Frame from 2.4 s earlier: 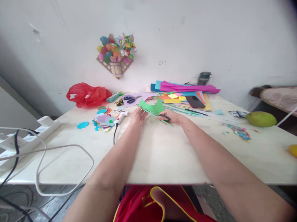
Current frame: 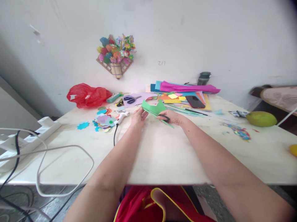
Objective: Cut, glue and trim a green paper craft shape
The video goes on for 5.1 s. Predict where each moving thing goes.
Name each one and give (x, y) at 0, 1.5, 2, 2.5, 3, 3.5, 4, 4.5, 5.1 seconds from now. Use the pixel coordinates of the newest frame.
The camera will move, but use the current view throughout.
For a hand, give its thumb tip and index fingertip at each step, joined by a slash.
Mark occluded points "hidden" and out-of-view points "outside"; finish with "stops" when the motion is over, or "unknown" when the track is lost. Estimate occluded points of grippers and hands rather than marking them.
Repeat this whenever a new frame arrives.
left hand: (143, 108)/(142, 108) (146, 110)/(145, 110) (147, 110)/(146, 110) stops

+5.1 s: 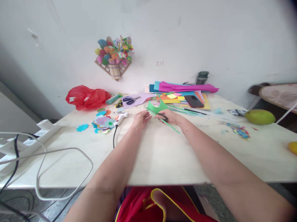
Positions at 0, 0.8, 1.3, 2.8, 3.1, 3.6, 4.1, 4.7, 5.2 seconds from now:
green paper sheet: (159, 108) (160, 106) (164, 105) (178, 106) (178, 106) (178, 106) (161, 99) (155, 110) (154, 113)
black-handled scissors: (161, 117) (161, 114) (158, 118) (158, 123) stops
thin green paper strip: hidden (162, 119) (152, 118) (149, 113) (144, 107) (139, 105) (137, 103) (141, 103) (161, 93)
left hand: (148, 111)/(147, 111) (142, 110)/(142, 110) (139, 109)/(139, 109) (137, 108)/(138, 108) (147, 108)/(147, 109) (146, 108)/(146, 110) (144, 106)/(143, 108) (149, 109)/(147, 110) (155, 115)/(154, 113)
right hand: (154, 118)/(160, 120) (155, 114)/(157, 116) (155, 122)/(157, 120) (160, 119)/(163, 120) (156, 117)/(159, 119) (159, 113)/(161, 116) (158, 115)/(157, 109) (151, 113)/(153, 119) (168, 106)/(168, 109)

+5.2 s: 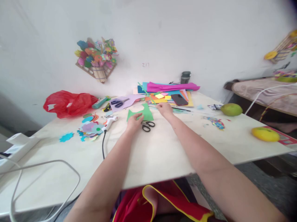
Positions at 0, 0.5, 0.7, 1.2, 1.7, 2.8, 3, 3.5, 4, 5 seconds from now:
black-handled scissors: (146, 125) (146, 125) (146, 125) (143, 125) (162, 124) (174, 123) stops
thin green paper strip: (148, 94) (165, 105) hidden hidden hidden hidden hidden hidden hidden hidden
left hand: (143, 116)/(143, 114) (139, 122)/(142, 117) (139, 122)/(142, 118) (136, 118)/(138, 116) (132, 122)/(136, 121) (140, 125)/(146, 117) (137, 122)/(142, 121) (138, 125)/(141, 122) (141, 124)/(142, 123) (142, 124)/(142, 124)
right hand: (156, 106)/(156, 109) (175, 109)/(174, 109) (176, 106)/(175, 106) (144, 121)/(148, 120) (160, 122)/(157, 118) (147, 119)/(145, 120) (144, 122)/(144, 121) (152, 119)/(151, 120) (150, 123)/(149, 122) (150, 122)/(149, 122)

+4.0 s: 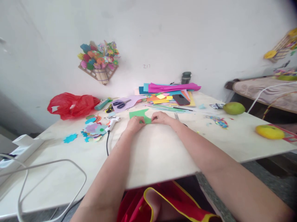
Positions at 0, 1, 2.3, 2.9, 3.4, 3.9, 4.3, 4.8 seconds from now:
green paper sheet: (141, 115) (141, 115) (140, 115) (140, 115) (141, 115) (141, 116) (139, 116) (135, 117)
left hand: (144, 124)/(145, 124) (145, 124)/(145, 124) (144, 124)/(144, 125) (144, 124)/(143, 125) (146, 122)/(143, 114) (147, 122)/(143, 115) (143, 122)/(141, 117) (140, 124)/(147, 119)

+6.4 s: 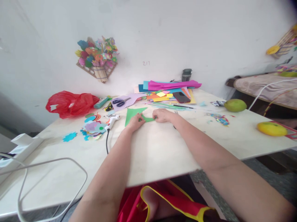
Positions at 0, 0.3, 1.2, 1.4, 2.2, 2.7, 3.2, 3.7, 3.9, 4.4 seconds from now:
green paper sheet: (135, 115) (135, 115) (135, 114) (135, 114) (135, 114) (136, 114) (136, 114) (137, 114) (139, 114) (146, 113)
left hand: (145, 121)/(145, 122) (147, 122)/(147, 120) (148, 120)/(148, 122) (148, 120)/(147, 122) (151, 124)/(156, 119) (156, 125)/(156, 120) (157, 125)/(147, 118) (159, 126)/(149, 117) (156, 123)/(150, 116) (142, 121)/(141, 115)
right hand: (158, 119)/(154, 120) (157, 119)/(154, 120) (157, 120)/(158, 120) (157, 120)/(159, 120) (157, 120)/(157, 108) unknown

